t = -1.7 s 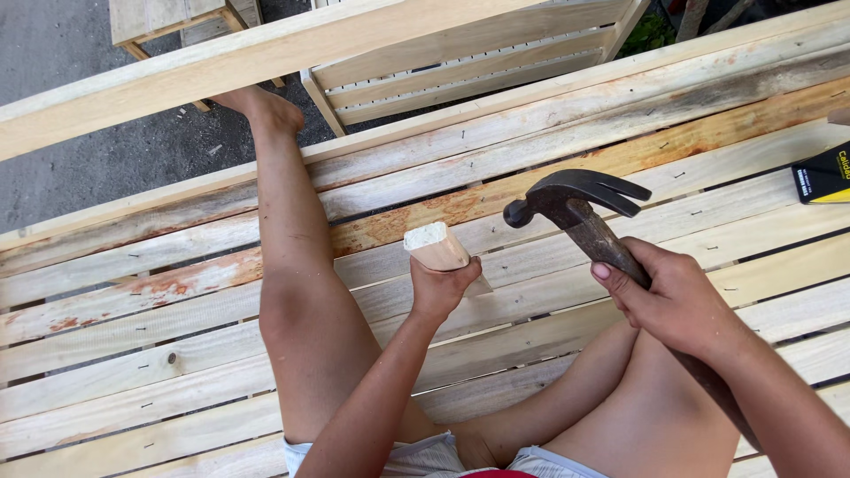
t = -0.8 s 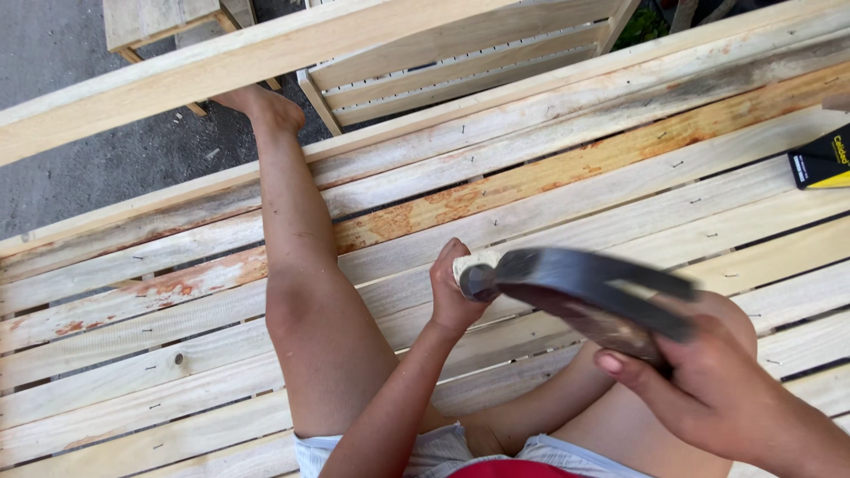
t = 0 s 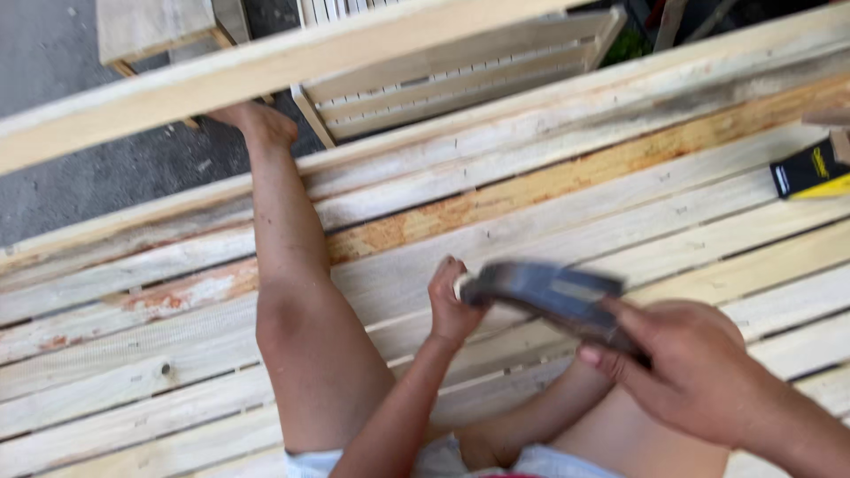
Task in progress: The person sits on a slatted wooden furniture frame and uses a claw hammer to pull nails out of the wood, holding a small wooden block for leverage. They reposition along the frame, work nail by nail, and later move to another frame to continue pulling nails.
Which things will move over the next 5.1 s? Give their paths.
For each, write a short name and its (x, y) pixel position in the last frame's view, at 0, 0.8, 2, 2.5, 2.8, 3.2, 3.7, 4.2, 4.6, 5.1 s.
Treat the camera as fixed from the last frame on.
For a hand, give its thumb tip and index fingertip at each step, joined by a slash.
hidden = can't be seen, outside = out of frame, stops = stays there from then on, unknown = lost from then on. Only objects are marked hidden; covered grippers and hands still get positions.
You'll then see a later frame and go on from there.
claw hammer with dark wooden handle: (604, 332) (585, 279) (603, 206) (625, 216) stops
small pale wooden block: (464, 285) (433, 250) (455, 215) (426, 212) (413, 218) (403, 212) stops
left hand: (493, 289)/(467, 283) (465, 249)/(438, 249) (486, 228)/(464, 216) (454, 232)/(441, 187) (463, 248)/(458, 211) (473, 264)/(469, 230) (473, 262)/(471, 230) (475, 264)/(471, 230) stops
right hand: (592, 353)/(607, 328) (563, 293)/(563, 284) (578, 222)/(605, 211) (579, 207)/(590, 183) (502, 273)/(523, 275) (500, 274)/(512, 279) (497, 271)/(511, 277) (497, 272)/(511, 278) stops

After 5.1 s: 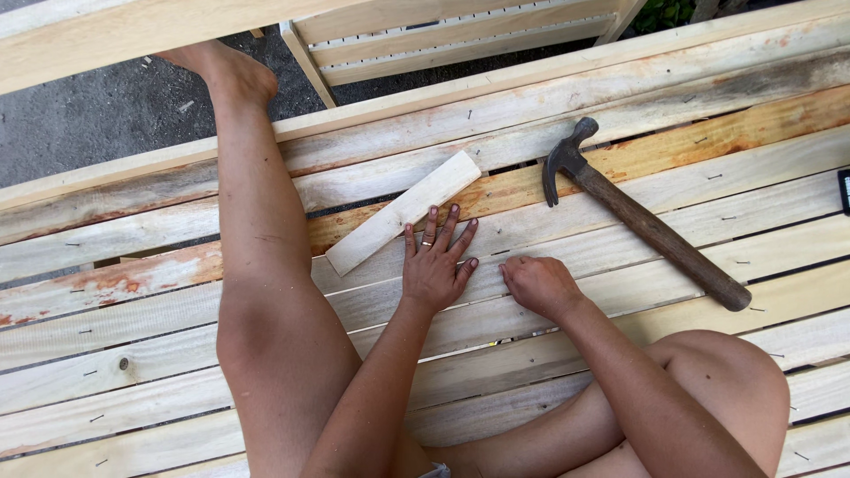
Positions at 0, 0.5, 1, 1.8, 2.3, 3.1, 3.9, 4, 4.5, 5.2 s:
claw hammer with dark wooden handle: (644, 223) (644, 223) (644, 223) (644, 223) (644, 223) (644, 223) (644, 223) (644, 223) (668, 201) (638, 197)
small pale wooden block: (402, 212) (402, 212) (402, 212) (402, 212) (402, 212) (402, 212) (402, 212) (360, 157) (404, 7) (397, 111)
left hand: (476, 259)/(474, 221) (479, 266)/(476, 225) (475, 257)/(475, 219) (452, 232)/(440, 193) (441, 199)/(433, 165) (459, 181)/(446, 151) (416, 172)/(403, 135) (395, 167)/(361, 139) (425, 70)/(379, 45) (215, 9)/(201, 15)
right hand: (500, 269)/(516, 277) (503, 276)/(518, 283) (502, 270)/(517, 275) (516, 232)/(522, 220) (504, 174)/(512, 160) (478, 168)/(492, 141) (502, 162)/(494, 138) (542, 163)/(532, 141) (610, 183)/(642, 168) (594, 167)/(616, 171)

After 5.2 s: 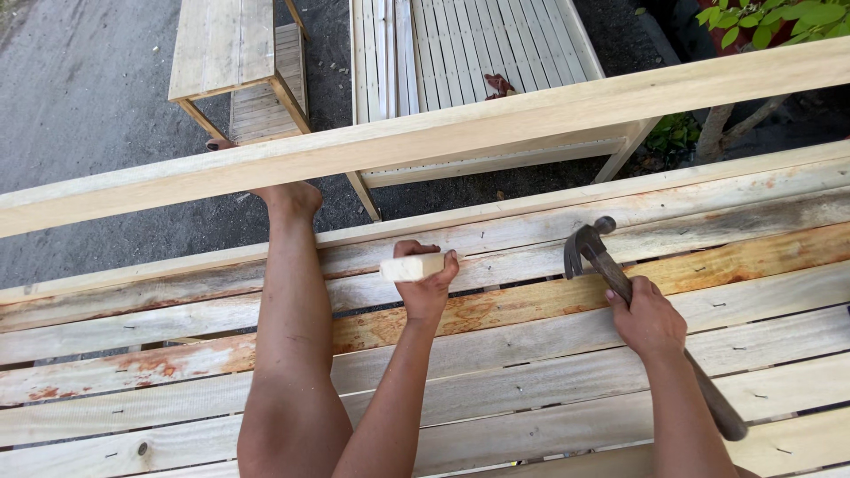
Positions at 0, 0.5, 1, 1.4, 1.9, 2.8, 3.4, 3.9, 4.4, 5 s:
claw hammer with dark wooden handle: (651, 327) (634, 300) (485, 390) (485, 399) (566, 370) (534, 343) (545, 359) (488, 368) (476, 364) (487, 391)
small pale wooden block: (417, 267) (429, 272) (438, 278) (440, 257) (452, 303) (434, 249) (436, 235) (430, 227) (426, 230) (420, 236)
left hand: (294, 165)/(283, 163) (210, 154)/(227, 143) (213, 155)/(251, 121) (213, 158)/(257, 131) (208, 151)/(230, 135) (466, 250)/(453, 251) (471, 239)/(453, 231) (435, 218)/(437, 202) (417, 179)/(439, 200) (417, 184)/(438, 206)
right hand: (609, 290)/(632, 294) (604, 275)/(600, 278) (463, 398)/(475, 376) (465, 388)/(476, 379) (549, 359)/(534, 366) (516, 300)/(532, 308) (531, 320)/(539, 333) (471, 321)/(486, 326) (464, 327)/(486, 325) (474, 357)/(492, 359)

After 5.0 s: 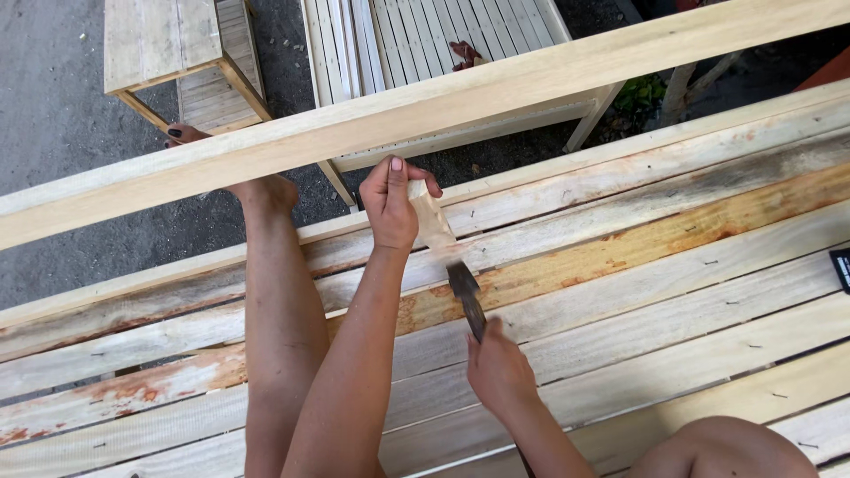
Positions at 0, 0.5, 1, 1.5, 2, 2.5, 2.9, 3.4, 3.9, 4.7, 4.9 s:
claw hammer with dark wooden handle: (494, 368) (500, 377) (493, 364) (492, 353) (517, 349) (539, 300) (548, 303) (598, 303) (550, 333) (538, 314) (555, 331)
small pale wooden block: (430, 219) (431, 222) (432, 224) (435, 223) (435, 229) (436, 266) (465, 268) (482, 277) (456, 277) stops
left hand: (398, 161)/(422, 183) (405, 173)/(426, 194) (399, 175)/(421, 195) (407, 174)/(424, 194) (432, 188)/(432, 202) (436, 273)/(441, 273) (493, 275)/(480, 277) (524, 295)/(504, 295) (468, 294)/(463, 291) (471, 305)/(461, 300) (468, 294)/(460, 290)
right hand: (470, 333)/(488, 333) (473, 343)/(494, 341) (468, 329)/(487, 328) (465, 310)/(487, 315) (502, 313)/(502, 326) (516, 282)/(523, 292) (528, 293)/(537, 303) (583, 300)/(579, 303) (532, 309)/(536, 319) (511, 278)/(530, 283) (526, 293)/(543, 300)

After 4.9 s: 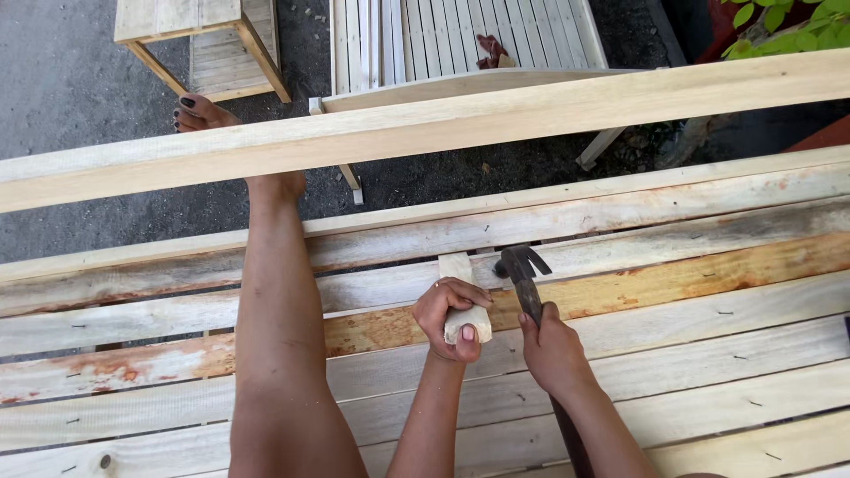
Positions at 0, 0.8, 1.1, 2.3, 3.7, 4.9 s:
claw hammer with dark wooden handle: (550, 358) (527, 357) (516, 351) (545, 294) (550, 375) (587, 399)
small pale wooden block: (462, 297) (465, 302) (464, 301) (461, 293) (405, 205) (388, 229)
left hand: (473, 320)/(463, 311) (475, 326)/(466, 315) (475, 323)/(465, 313) (469, 307)/(461, 296) (451, 203)/(429, 191) (427, 224)/(405, 219)
right hand: (526, 316)/(542, 325) (502, 312)/(517, 315) (490, 314)/(511, 314) (512, 246)/(527, 257) (532, 335)/(541, 338) (568, 338)/(572, 338)

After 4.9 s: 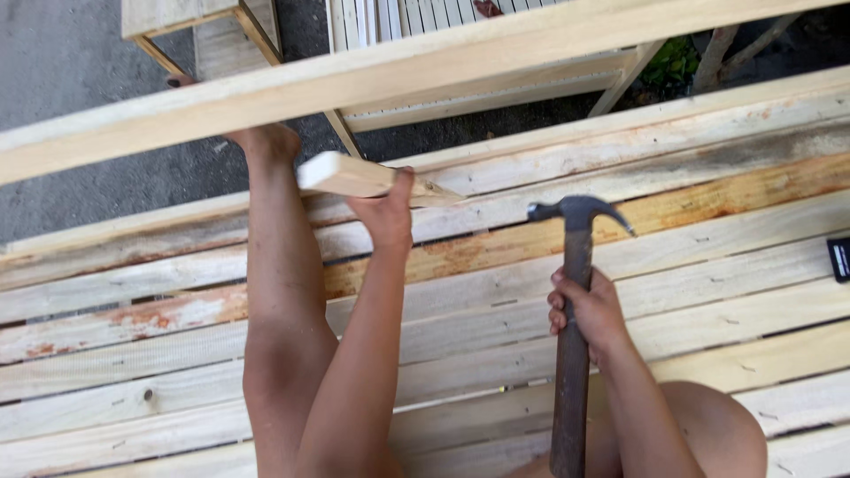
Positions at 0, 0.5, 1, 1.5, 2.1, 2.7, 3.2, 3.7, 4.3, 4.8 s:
claw hammer with dark wooden handle: (574, 332) (601, 357) (586, 350) (658, 381) (662, 474) outside (637, 451) (664, 388) (672, 276) (670, 276)
small pale wooden block: (376, 182) (419, 267) (438, 301) (413, 326) (478, 395) (452, 402) (423, 285) (405, 205) (376, 237) (376, 237)
left hand: (411, 174)/(391, 171) (450, 253)/(437, 252) (479, 295)/(458, 295) (462, 312)/(440, 315) (512, 362)/(484, 362) (490, 365)/(464, 369) (460, 274)/(446, 276) (420, 210)/(399, 167) (459, 244)/(446, 211) (470, 243)/(450, 214)
right hand: (555, 277)/(559, 277) (576, 303)/(575, 289) (564, 307)/(569, 287) (634, 349)/(615, 338) (649, 463)/(637, 419) outside (611, 425)/(610, 423) (619, 324)/(620, 335) (636, 243)/(651, 223) (503, 240)/(498, 209)

